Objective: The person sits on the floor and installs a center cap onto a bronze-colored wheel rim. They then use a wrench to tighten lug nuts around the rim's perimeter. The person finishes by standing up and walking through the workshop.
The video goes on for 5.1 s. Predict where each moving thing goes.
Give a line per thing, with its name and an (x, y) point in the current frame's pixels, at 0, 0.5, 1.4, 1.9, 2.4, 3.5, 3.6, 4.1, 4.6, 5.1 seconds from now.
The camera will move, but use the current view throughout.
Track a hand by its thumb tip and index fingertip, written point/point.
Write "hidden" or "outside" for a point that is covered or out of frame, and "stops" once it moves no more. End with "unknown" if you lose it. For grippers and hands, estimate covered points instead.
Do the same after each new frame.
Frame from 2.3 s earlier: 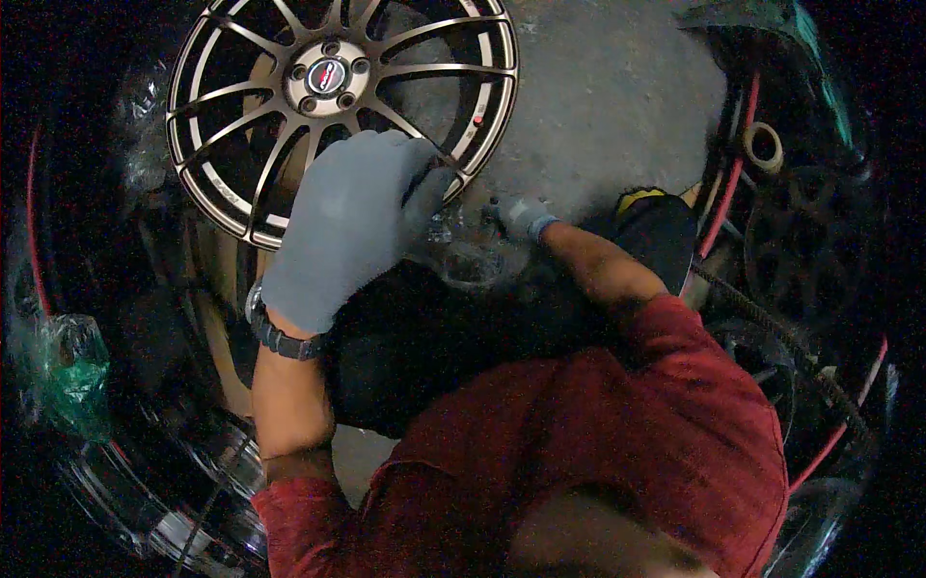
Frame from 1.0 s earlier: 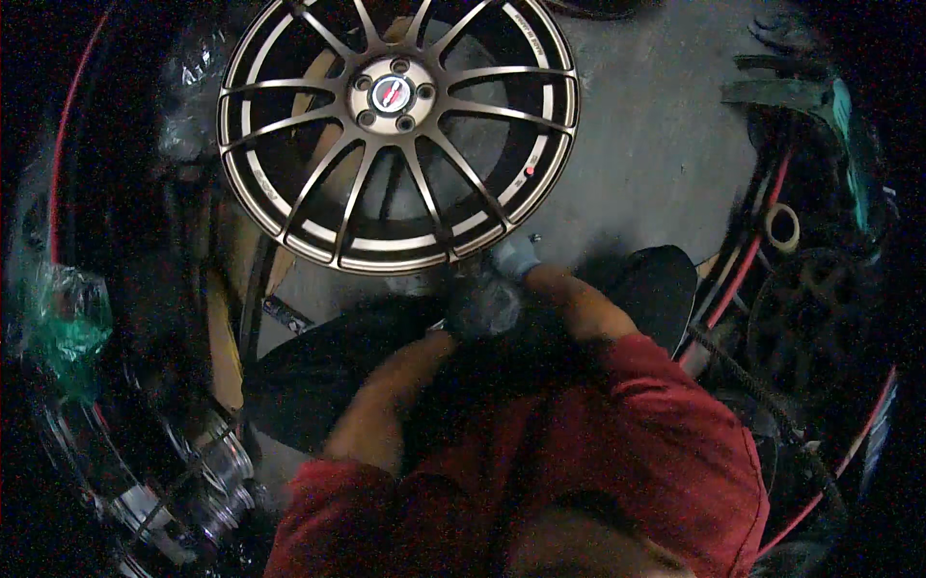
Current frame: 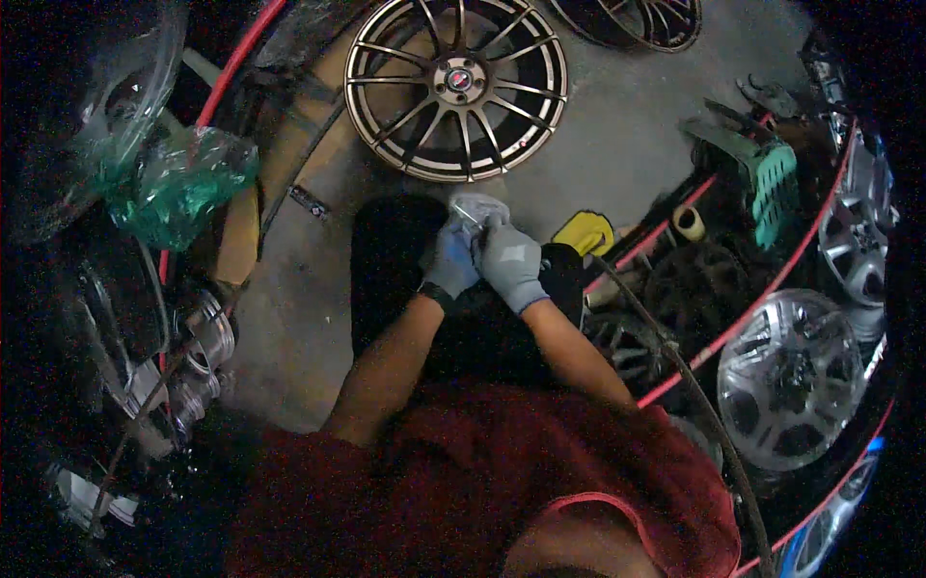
small clear plastic bag of parts: (477, 211) (437, 283) (428, 336) (389, 417) (377, 450) hidden hidden hidden (364, 529) (426, 560)
slim metal hand tool: (467, 217) (468, 329) (435, 407) (418, 446) hidden hidden (266, 423) hidden hidden hidden
left hand: (463, 214)/(486, 207) (435, 292)/(452, 282) (416, 343)/(435, 343) (414, 418)/(422, 425) (415, 463)/(393, 459) (331, 519)/(330, 512) (329, 523)/(328, 517) (328, 535)/(329, 530) (363, 530)/(368, 532) (436, 565)/(435, 566)
right hand: (480, 237)/(494, 232) (459, 347)/(475, 326) (374, 418)/(423, 347) (401, 436)/(414, 424) (345, 484)/(364, 482) (269, 423)/(273, 418) (267, 424)/(270, 416) (268, 425)/(268, 418) (285, 469)/(285, 465) (359, 516)/(360, 513)

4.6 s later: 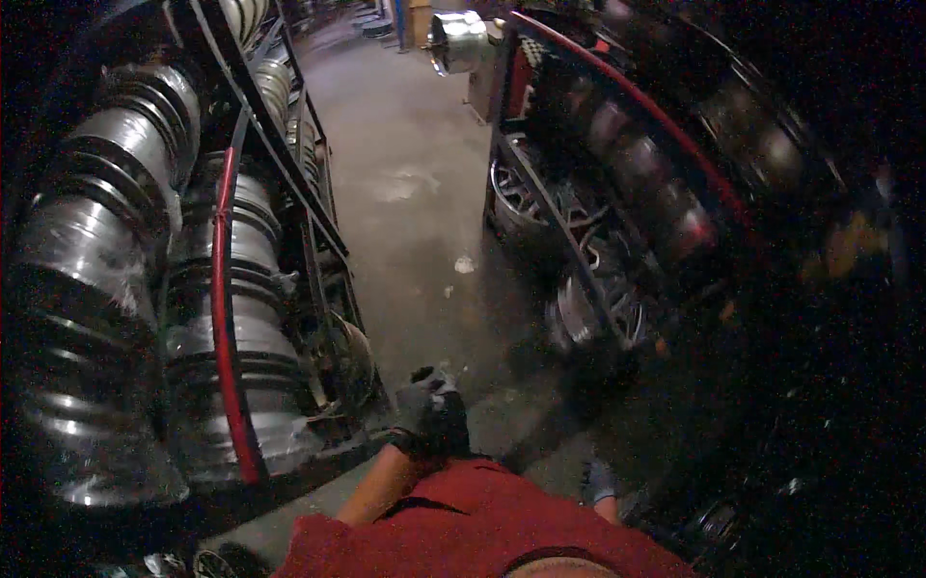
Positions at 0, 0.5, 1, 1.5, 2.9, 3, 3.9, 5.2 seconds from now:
small clear plastic bag of parts: (441, 381) (385, 212) hidden hidden hidden hidden hidden hidden
slim metal hand tool: hidden hidden hidden (426, 107) hidden hidden (342, 28) hidden
left hand: (438, 387)/(439, 369) (373, 197)/(377, 191) (339, 161)/(342, 165) (321, 140)/(324, 148) (317, 73)/(318, 74) (317, 55)/(319, 55) (297, 66)/(296, 69) (310, 32)/(310, 34)
right hand: (582, 464)/(581, 464) (543, 300)/(541, 303) (493, 225)/(492, 228) (422, 105)/(427, 111) (380, 55)/(381, 57) (381, 57)/(382, 59) (340, 29)/(340, 31) (355, 10)/(356, 11)

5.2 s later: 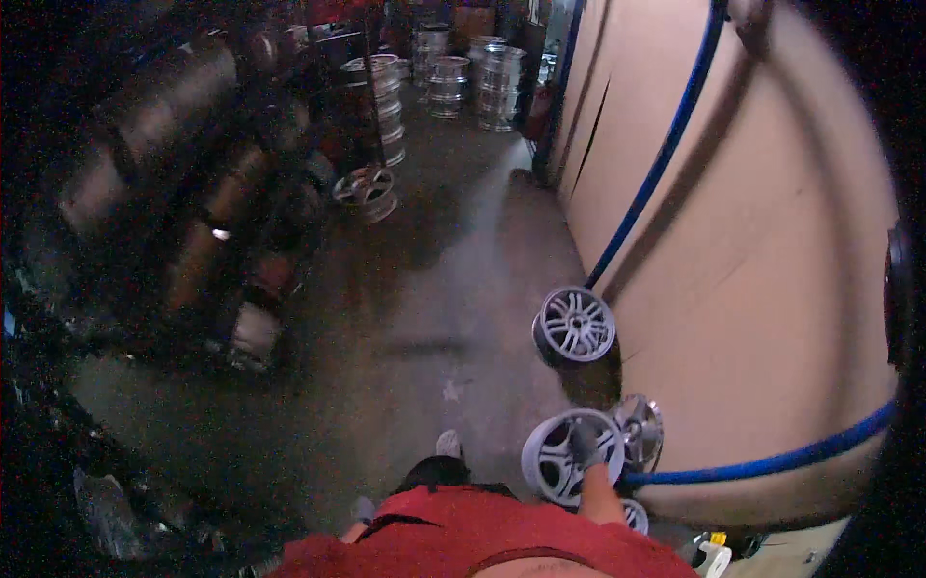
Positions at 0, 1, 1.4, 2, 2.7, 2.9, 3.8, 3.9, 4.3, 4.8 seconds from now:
small clear plastic bag of parts: hidden hidden hidden hidden (479, 90) (515, 88) (591, 88) (592, 89) (597, 86) (605, 85)
slim metal hand tool: hidden (544, 175) hidden hidden hidden hidden hidden hidden (622, 122) (633, 109)
left hand: (377, 502)/(374, 500) (398, 272)/(390, 275) (432, 168)/(429, 166) (423, 141)/(421, 143) (477, 91)/(477, 93) (517, 87)/(516, 90) (593, 89)/(594, 89) (593, 90)/(594, 90) (597, 85)/(598, 85) (605, 85)/(605, 86)
right hand: (570, 437)/(570, 432) (541, 174)/(543, 182) (533, 207)/(539, 216) (514, 104)/(518, 112) (508, 138)/(510, 142) (518, 135)/(519, 140) (578, 125)/(578, 128) (579, 125)/(579, 129) (620, 121)/(619, 123) (633, 109)/(632, 110)

